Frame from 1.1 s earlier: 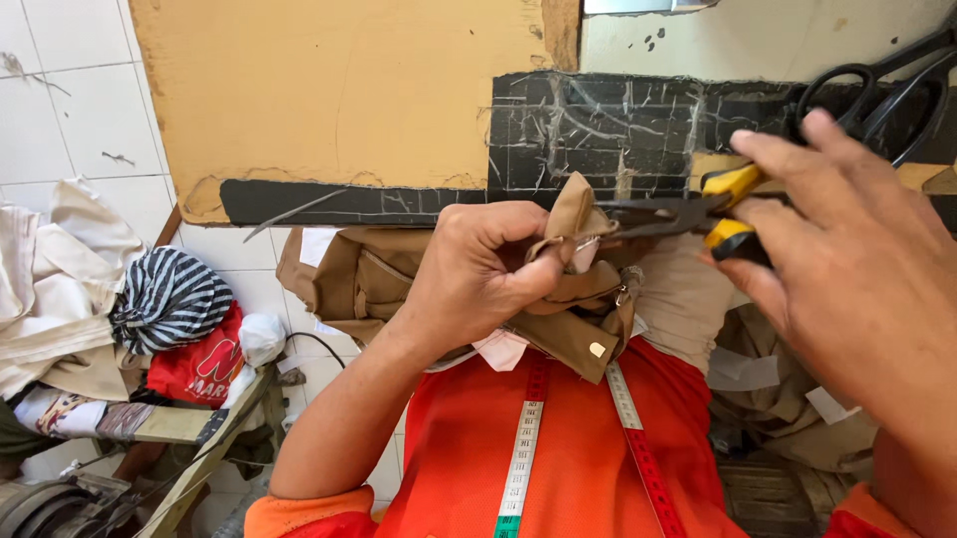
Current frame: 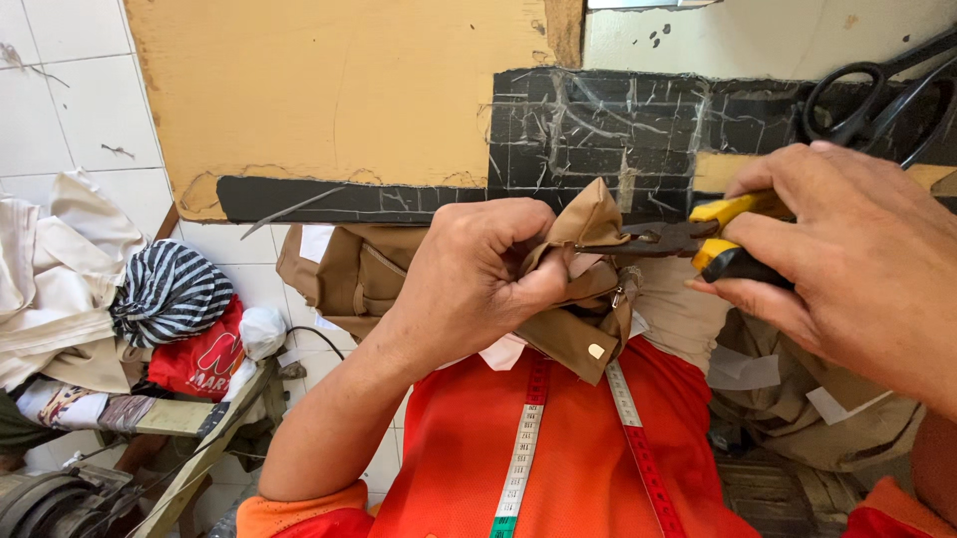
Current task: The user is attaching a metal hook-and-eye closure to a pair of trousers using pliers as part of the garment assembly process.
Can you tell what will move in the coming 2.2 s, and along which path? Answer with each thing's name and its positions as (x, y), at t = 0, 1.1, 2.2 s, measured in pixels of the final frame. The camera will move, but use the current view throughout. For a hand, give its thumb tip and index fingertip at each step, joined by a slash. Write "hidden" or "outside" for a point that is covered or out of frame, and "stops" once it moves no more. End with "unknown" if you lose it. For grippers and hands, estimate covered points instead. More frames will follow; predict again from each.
yellow and black pliers: (688, 239) (679, 243) (748, 281)
brown trousers: (550, 306) (544, 313) (599, 309)
left hand: (550, 255)/(504, 270) (548, 250)/(494, 266) (643, 263)/(606, 271)
right hand: (713, 294)/(747, 242) (718, 275)/(743, 240) (762, 329)/(786, 310)

